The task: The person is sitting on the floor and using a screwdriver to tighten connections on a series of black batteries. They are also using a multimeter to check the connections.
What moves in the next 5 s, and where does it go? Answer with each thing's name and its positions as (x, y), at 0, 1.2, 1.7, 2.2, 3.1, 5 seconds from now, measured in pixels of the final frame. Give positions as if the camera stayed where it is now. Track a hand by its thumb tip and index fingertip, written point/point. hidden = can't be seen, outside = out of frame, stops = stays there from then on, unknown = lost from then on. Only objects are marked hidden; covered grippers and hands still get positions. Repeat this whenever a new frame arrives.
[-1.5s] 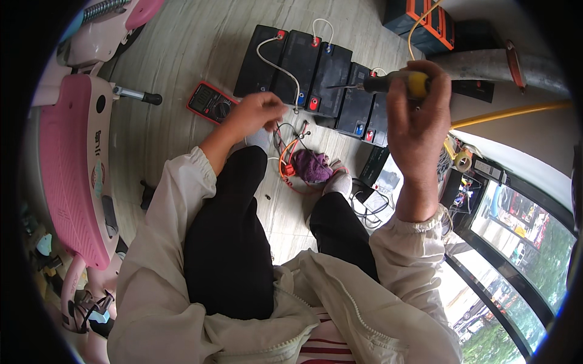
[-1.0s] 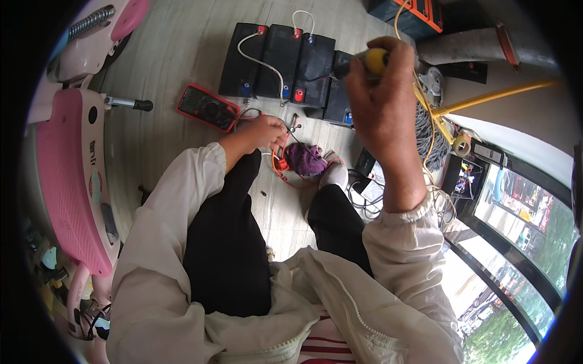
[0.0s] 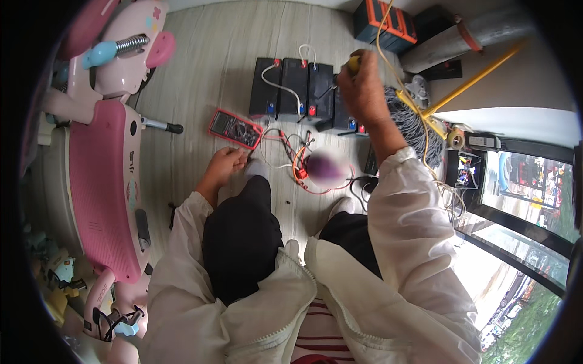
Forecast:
yellow and black screwdriver: (347, 69) (362, 79) (356, 82) (356, 85) (349, 77) (368, 99)
left hand: (242, 147)/(244, 151) (297, 148)/(297, 148) (300, 147)/(298, 147) (273, 144)/(273, 144) (267, 99)/(271, 102) (312, 111)/(310, 105)
right hand: (344, 69)/(356, 58) (359, 79)/(371, 64) (352, 88)/(366, 69) (347, 86)/(361, 73) (344, 78)/(357, 68) (376, 98)/(386, 85)

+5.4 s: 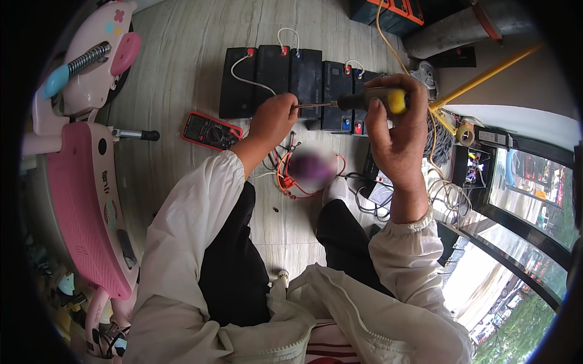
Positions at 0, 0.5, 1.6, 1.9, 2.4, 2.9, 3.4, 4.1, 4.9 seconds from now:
yellow and black screwdriver: (360, 101) (353, 101) (334, 100) (331, 94) (319, 89) (328, 87) (312, 85) (312, 85) (318, 87)
long white battery jumper wire: (246, 80) (246, 80) (247, 82) (237, 82) (237, 90) (216, 81) (225, 96) stops
left hand: (294, 110)/(293, 104) (296, 112)/(291, 107) (286, 104)/(288, 96) (255, 107)/(260, 96) (249, 122)/(253, 109) (202, 118)/(202, 110) (204, 148)/(206, 139) (199, 179)/(202, 185) (208, 174)/(212, 180)
right hand: (369, 100)/(387, 81) (356, 101)/(378, 80) (340, 113)/(338, 81) (329, 104)/(340, 74) (320, 97)/(329, 65) (329, 91)/(339, 62) (316, 86)/(327, 63) (310, 82)/(323, 62) (322, 83)/(337, 64)

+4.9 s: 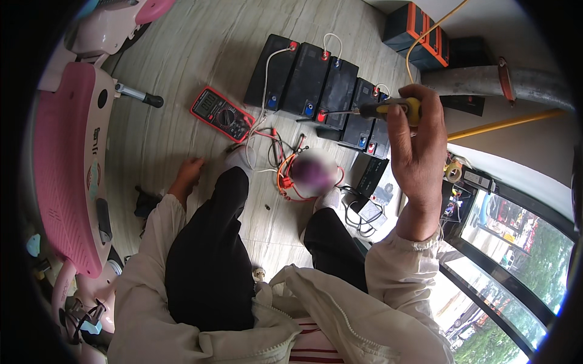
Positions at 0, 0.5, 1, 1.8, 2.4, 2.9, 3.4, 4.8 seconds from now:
right hand: (383, 108)/(399, 96) (380, 106)/(395, 95) (384, 103)/(400, 92) (382, 106)/(397, 95) (382, 108)/(395, 96) (390, 108)/(392, 95) (382, 108)/(393, 85) (380, 106)/(386, 93)

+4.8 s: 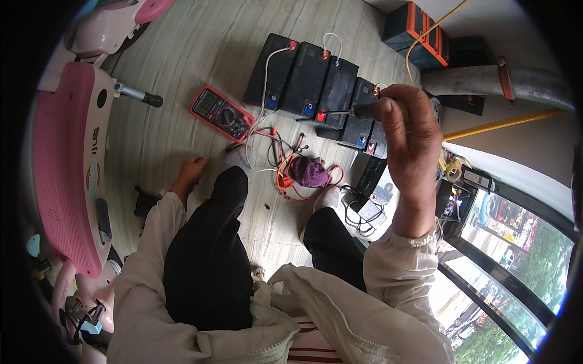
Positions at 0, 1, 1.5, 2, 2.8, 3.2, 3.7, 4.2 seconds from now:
right hand: (379, 105)/(385, 92) (372, 108)/(384, 93) (374, 109)/(381, 92) (382, 111)/(382, 98) (374, 116)/(375, 97) (365, 114)/(378, 98) (368, 110)/(386, 96) (376, 107)/(385, 99)

